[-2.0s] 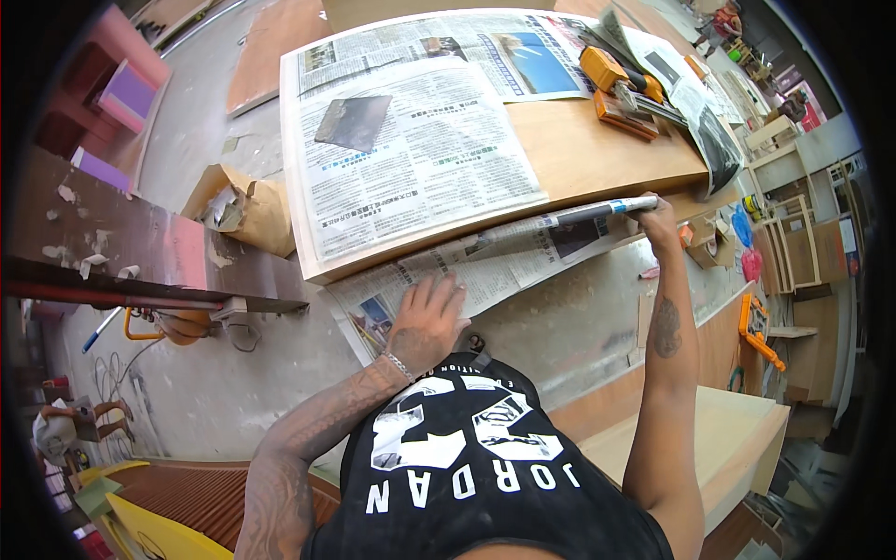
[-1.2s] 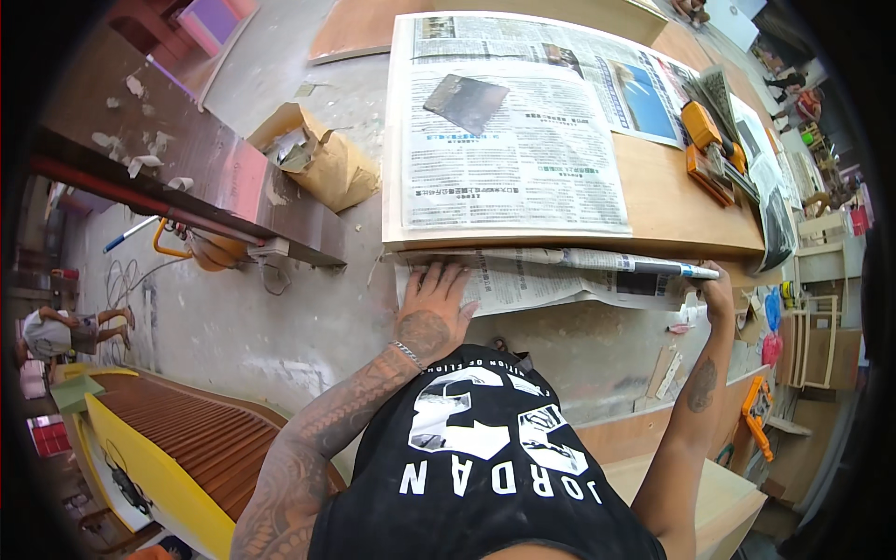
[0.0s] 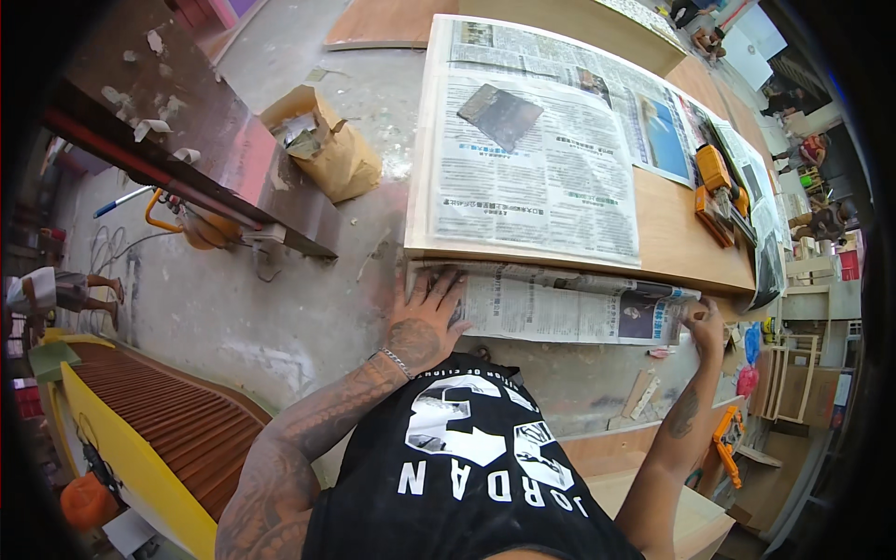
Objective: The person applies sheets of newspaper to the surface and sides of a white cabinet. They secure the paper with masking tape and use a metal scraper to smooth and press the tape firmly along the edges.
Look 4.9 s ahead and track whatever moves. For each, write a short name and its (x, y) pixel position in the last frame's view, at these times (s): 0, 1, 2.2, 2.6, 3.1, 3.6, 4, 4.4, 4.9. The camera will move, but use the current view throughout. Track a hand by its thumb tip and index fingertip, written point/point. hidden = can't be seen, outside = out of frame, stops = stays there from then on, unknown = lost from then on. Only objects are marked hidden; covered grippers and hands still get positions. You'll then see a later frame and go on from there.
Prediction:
newspaper sheet with dark photo: (557, 305) (538, 306) (556, 299) (540, 298) (548, 298) (542, 294) (545, 296) (579, 300) (570, 300)
roll of masking tape: hidden (629, 317) (650, 310) (630, 304) (627, 303) (638, 300) (636, 303) (556, 315) (520, 312)
left hand: (465, 319)/(458, 275) (475, 309)/(470, 274) (451, 265)/(450, 261) (456, 265)/(447, 261) (476, 266)/(472, 270) (484, 260)/(477, 269) (474, 254)/(477, 259) (461, 270)/(473, 266) (479, 290)/(480, 286)
right hand: (687, 313)/(697, 297) (572, 279)/(608, 277) (611, 276)/(621, 277) (571, 276)/(592, 274) (571, 275)/(594, 277) (579, 273)/(600, 272) (580, 279)/(599, 279) (523, 357)/(538, 354) (500, 364)/(509, 355)

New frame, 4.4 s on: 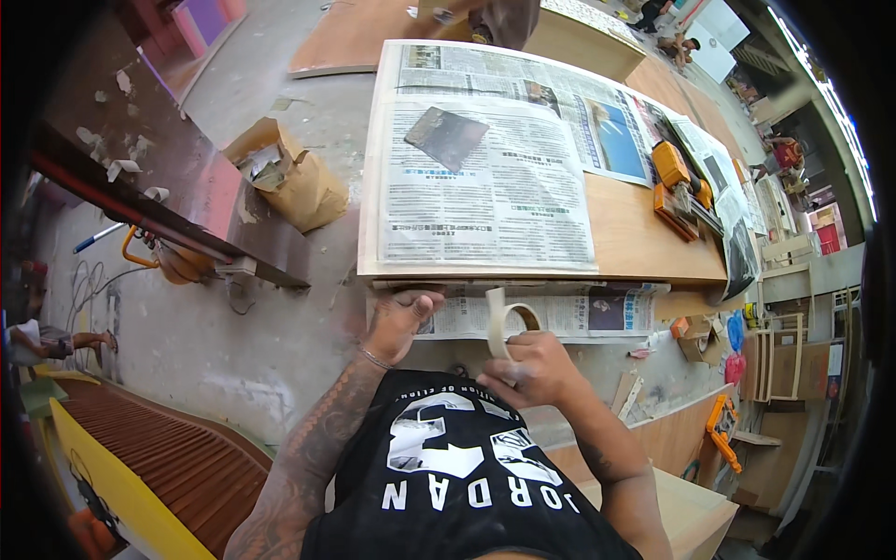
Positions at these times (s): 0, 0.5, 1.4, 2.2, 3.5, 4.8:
newspaper sheet with dark photo: (539, 311) (530, 312) (525, 313) (523, 314) (492, 316) (496, 318)
roll of masking tape: (515, 328) (479, 327) (675, 330) (646, 247) stops
strip of masking tape: hidden hidden (515, 320) (489, 320) (455, 279) (456, 275)
left hand: (419, 292)/(431, 287) (439, 310)/(440, 306) (393, 278)/(395, 274) (388, 282)/(389, 271) (384, 272)/(387, 266) (380, 263)/(387, 265)
right hand: (485, 372)/(500, 368) (463, 381)/(472, 371) (655, 333)/(656, 332) (542, 295)/(551, 281) (495, 284)/(507, 286) (492, 280)/(504, 282)

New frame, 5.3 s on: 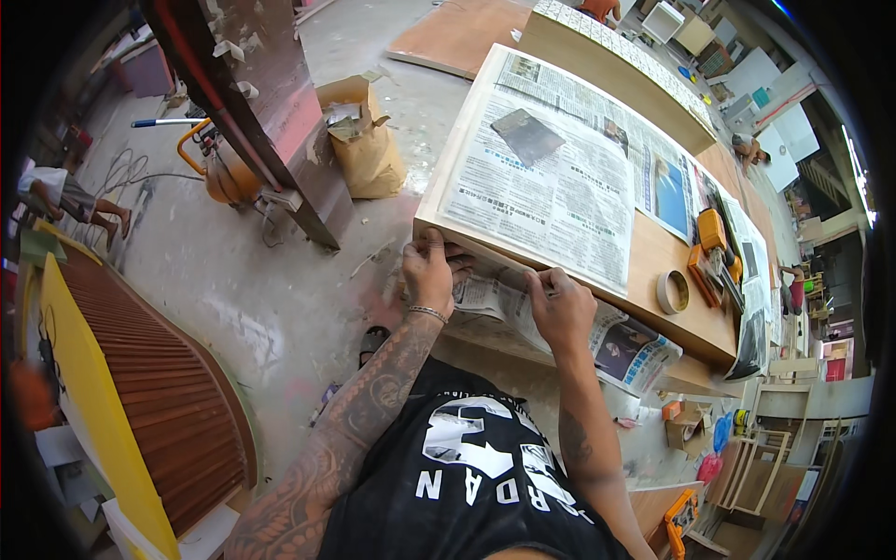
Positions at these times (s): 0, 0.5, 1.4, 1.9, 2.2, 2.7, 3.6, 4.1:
newspaper sheet with dark photo: (521, 308) (516, 308) (522, 305) (527, 307) (537, 322) (591, 337) (591, 337) (550, 330)
left hand: (433, 222)/(434, 239) (430, 222)/(434, 235) (451, 224)/(433, 238) (378, 206)/(374, 212) (539, 283)/(546, 259) (551, 278)/(561, 252) (464, 237)/(462, 225) (423, 356)/(451, 298)
right hand: (530, 272)/(541, 279) (522, 285)/(532, 295) (538, 271)/(553, 287) (556, 276)/(564, 288) (561, 282)/(567, 289) (563, 295)/(552, 298) (426, 454)/(417, 458) (478, 407)/(473, 407)

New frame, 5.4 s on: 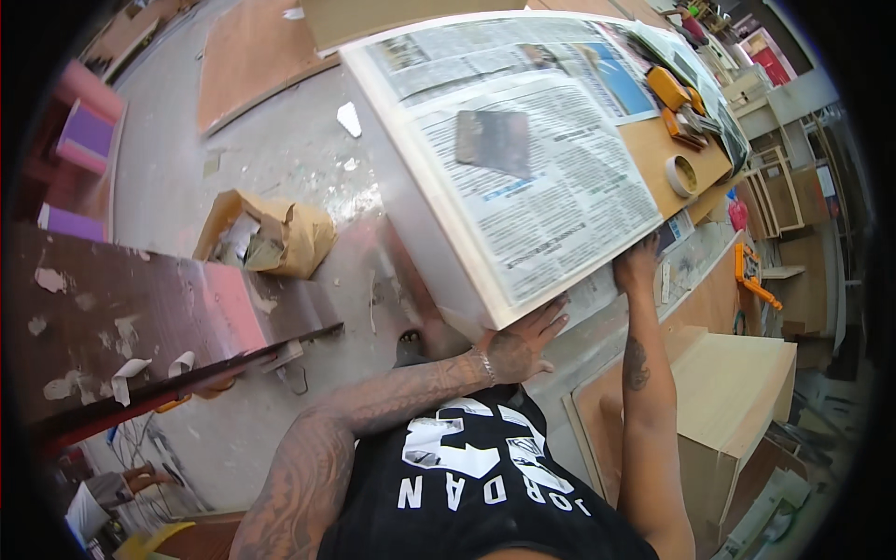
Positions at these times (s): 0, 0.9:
left hand: (548, 363)/(564, 309) (539, 351)/(519, 305)
right hand: (616, 240)/(638, 215) (633, 250)/(645, 231)

